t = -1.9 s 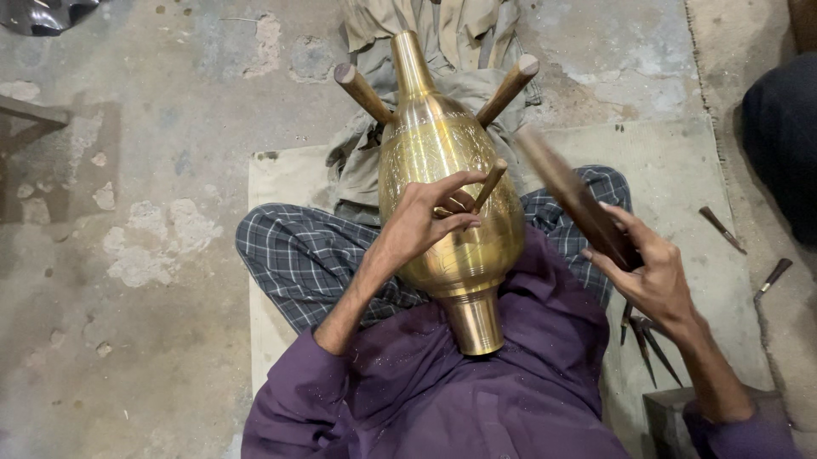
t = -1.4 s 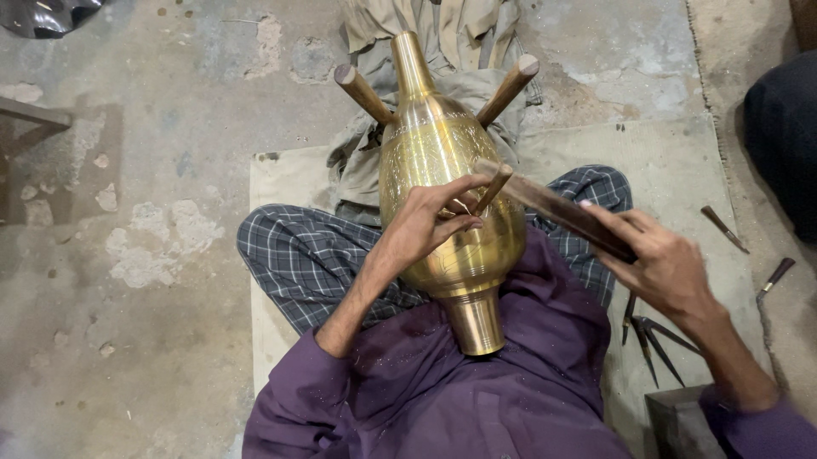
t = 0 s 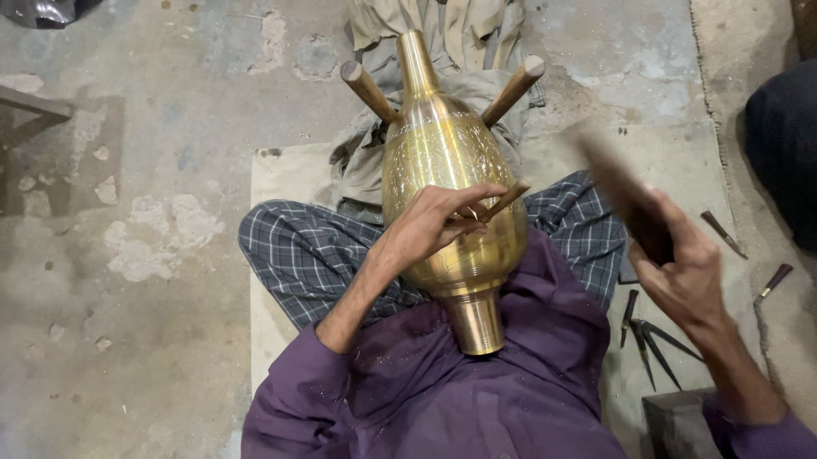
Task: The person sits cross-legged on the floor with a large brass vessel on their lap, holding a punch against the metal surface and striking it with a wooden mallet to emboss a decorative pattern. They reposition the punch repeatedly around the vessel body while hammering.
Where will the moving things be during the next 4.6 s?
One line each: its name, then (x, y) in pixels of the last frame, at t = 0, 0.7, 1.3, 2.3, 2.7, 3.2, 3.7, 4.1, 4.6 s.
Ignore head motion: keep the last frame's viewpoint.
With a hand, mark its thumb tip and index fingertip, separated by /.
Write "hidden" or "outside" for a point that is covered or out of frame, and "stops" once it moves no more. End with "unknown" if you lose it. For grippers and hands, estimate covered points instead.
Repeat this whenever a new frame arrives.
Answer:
small metal punch: (503, 203) (507, 211) (509, 216) (505, 220) (504, 221) (501, 227) (499, 227) (496, 226) (487, 224)
flat wooden mallet stick: (623, 198) (626, 223) (596, 226) (609, 225) (596, 226) (595, 232) (606, 228) (591, 229) (596, 222)
left hand: (483, 231)/(504, 185) (482, 235)/(511, 191) (481, 239)/(512, 199) (474, 239)/(508, 203) (474, 241)/(509, 207) (471, 244)/(507, 211) (465, 244)/(501, 209) (466, 245)/(495, 208) (459, 249)/(486, 208)
right hand: (635, 241)/(654, 181) (633, 256)/(650, 205) (618, 260)/(626, 216) (626, 262)/(638, 211) (628, 263)/(620, 215) (626, 264)/(624, 224) (624, 259)/(635, 214) (630, 253)/(616, 213) (638, 240)/(615, 201)

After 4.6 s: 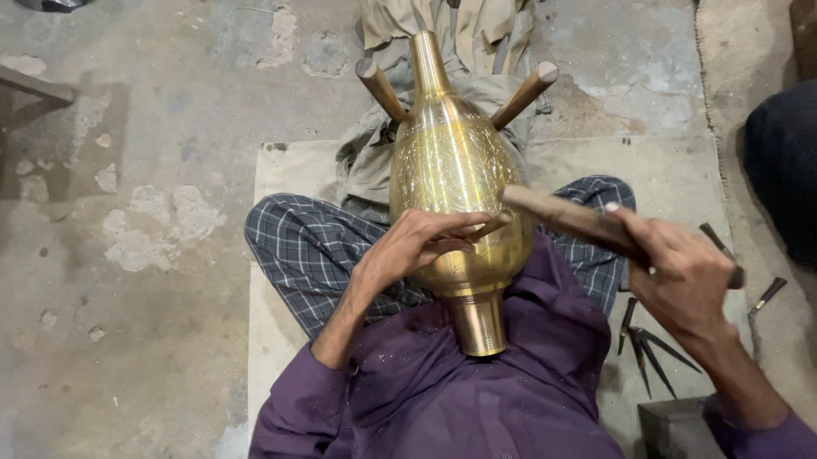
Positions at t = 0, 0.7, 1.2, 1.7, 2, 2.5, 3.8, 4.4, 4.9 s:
small metal punch: (490, 227) (466, 186) (499, 191) (502, 197) (506, 198) (511, 205) (514, 220) (512, 224) (513, 227)
flat wooden mallet stick: (597, 229) (587, 221) (570, 234) (620, 186) (608, 211) (604, 224) (650, 231) (602, 242) (601, 244)
left hand: (461, 251)/(490, 212) (466, 221)/(465, 176) (485, 225)/(497, 177) (487, 229)/(501, 181) (488, 229)/(505, 182) (488, 234)/(514, 190) (483, 244)/(516, 205) (481, 243)/(517, 211) (480, 242)/(517, 214)
right hand: (638, 249)/(617, 210) (607, 266)/(607, 213) (591, 280)/(597, 230) (622, 244)/(641, 186) (632, 254)/(630, 201) (633, 258)/(633, 210) (623, 263)/(653, 225) (626, 269)/(626, 228) (624, 273)/(632, 231)

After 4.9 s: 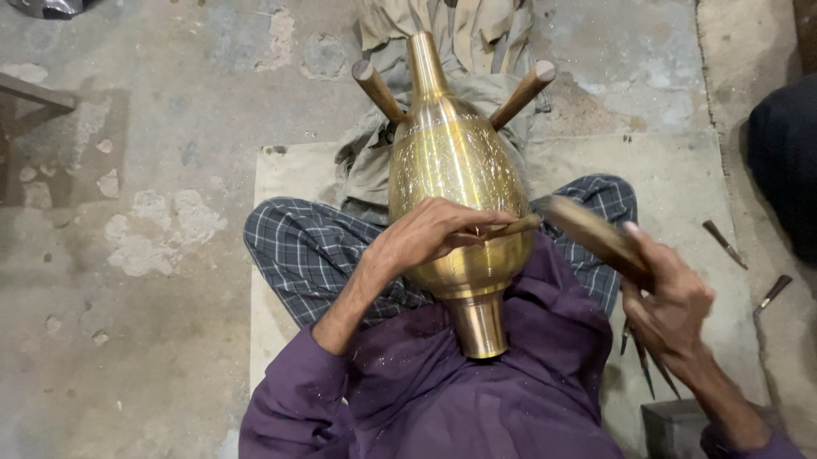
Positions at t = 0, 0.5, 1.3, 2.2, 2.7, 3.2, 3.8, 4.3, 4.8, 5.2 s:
small metal punch: (513, 227) (509, 228) (502, 228) (491, 227) (473, 220) (414, 201) (476, 184) (483, 190) (490, 191) (495, 193)
flat wooden mallet stick: (603, 242) (618, 242) (653, 222) (613, 223) (608, 209) (656, 236) (609, 213) (563, 214) (573, 204) (580, 229)
left hand: (481, 243)/(517, 213) (479, 245)/(512, 214) (473, 248)/(501, 214) (466, 250)/(491, 213) (458, 247)/(470, 206) (427, 229)/(408, 189) (477, 222)/(472, 173) (479, 224)/(481, 175) (480, 226)/(488, 176) (481, 228)/(493, 177)
right hand: (626, 272)/(634, 230) (627, 272)/(643, 225) (625, 258)/(646, 217) (630, 249)/(642, 204) (625, 235)/(631, 184) (591, 267)/(608, 239) (580, 265)/(593, 222) (578, 261)/(581, 209) (604, 255)/(596, 193) (599, 260)/(594, 218)

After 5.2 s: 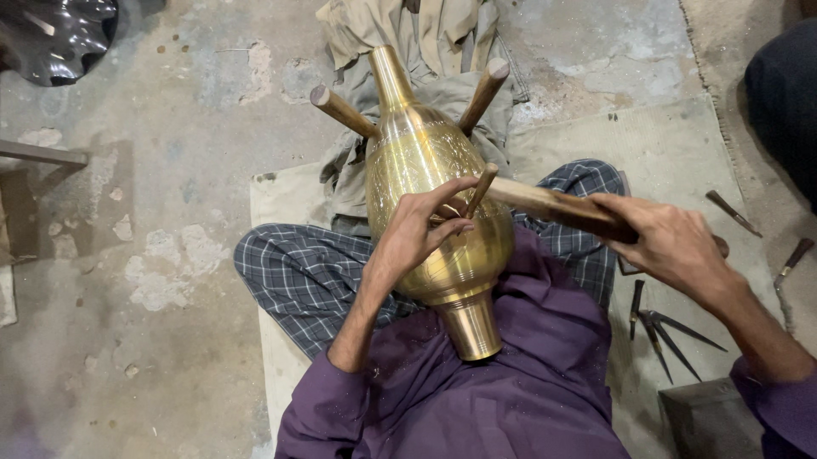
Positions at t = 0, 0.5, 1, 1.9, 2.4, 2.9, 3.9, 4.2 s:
small metal punch: (480, 191) (481, 195) (471, 194) (430, 227) hidden hidden hidden (430, 226)
flat wooden mallet stick: (581, 214) (595, 185) (595, 175) (550, 176) (570, 193) (578, 189) (542, 196) (543, 179)
left hand: (471, 227)/(476, 176) (467, 226)/(475, 178) (466, 227)/(463, 180) (452, 236)/(426, 219) (449, 248)/(422, 233) (449, 243)/(422, 227) (451, 237)/(428, 222) (454, 231)/(432, 218)
right hand: (604, 244)/(593, 201) (627, 220)/(608, 166) (627, 207)/(601, 154) (572, 181)/(525, 150) (563, 202)/(503, 184) (576, 195)/(521, 173) (561, 196)/(508, 162) (563, 181)/(518, 148)

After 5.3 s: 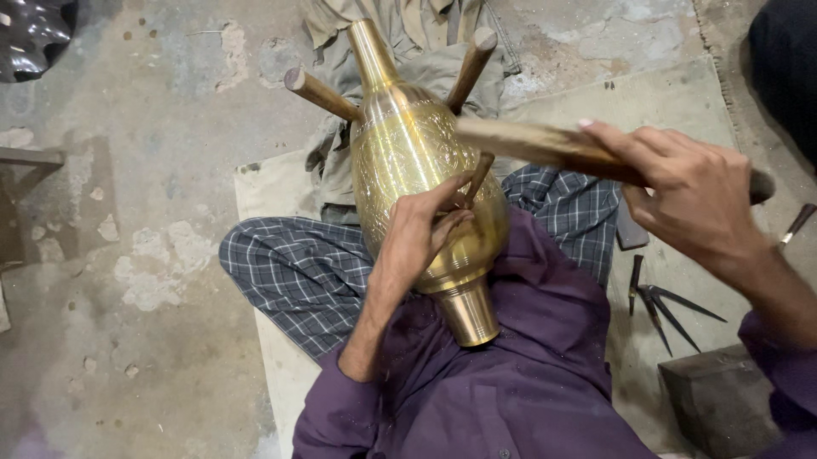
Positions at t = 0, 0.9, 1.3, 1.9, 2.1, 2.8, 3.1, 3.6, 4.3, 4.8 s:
small metal punch: (477, 179) (512, 182) (494, 184) (495, 187) (480, 173) (473, 175) (468, 178) (426, 196) (429, 198) (437, 192)
flat wooden mallet stick: (597, 156) (581, 216) (564, 229) (628, 169) (591, 183) (613, 128) (605, 166) (613, 185) (529, 131) (523, 138)
left hand: (470, 216)/(470, 170) (478, 213)/(508, 179) (474, 216)/(495, 167) (469, 217)/(493, 168) (471, 213)/(479, 160) (466, 211)/(470, 160) (461, 210)/(462, 164) (447, 219)/(414, 178) (449, 223)/(418, 188) (452, 220)/(431, 184)
right hand: (626, 174)/(594, 128) (598, 269)/(605, 212) (586, 274)/(577, 215) (623, 225)/(636, 166) (624, 229)/(619, 168) (632, 186)/(641, 114) (635, 198)/(603, 141) (552, 241)/(558, 226) (581, 181)/(555, 110) (573, 159)/(530, 111)

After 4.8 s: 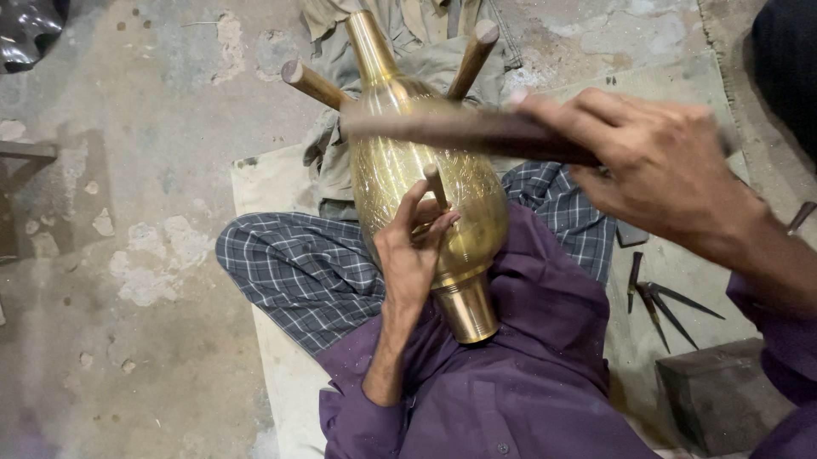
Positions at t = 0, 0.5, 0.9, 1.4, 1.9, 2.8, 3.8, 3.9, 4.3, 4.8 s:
small metal punch: (437, 187) (467, 182) (489, 192) (488, 192) (483, 190) (463, 195) (453, 183) (451, 185) (442, 188) (431, 196)
flat wooden mallet stick: (523, 134) (568, 122) (593, 160) (602, 151) (592, 148) (591, 165) (566, 108) (591, 138) (542, 109) (509, 118)
left hand: (451, 217)/(431, 180) (457, 217)/(457, 170) (470, 225)/(483, 175) (466, 228)/(480, 179) (469, 223)/(475, 177) (458, 223)/(453, 183) (453, 214)/(444, 175) (452, 216)/(442, 177) (451, 219)/(431, 183) (452, 222)/(423, 191)
right hand: (574, 155)/(531, 106) (600, 180)/(592, 112) (611, 216)/(607, 149) (606, 209)/(614, 137) (614, 213)/(601, 148) (632, 187)/(602, 138) (616, 167)/(587, 101) (617, 159)/(575, 107) (588, 152)/(545, 102) (576, 141)/(527, 106)

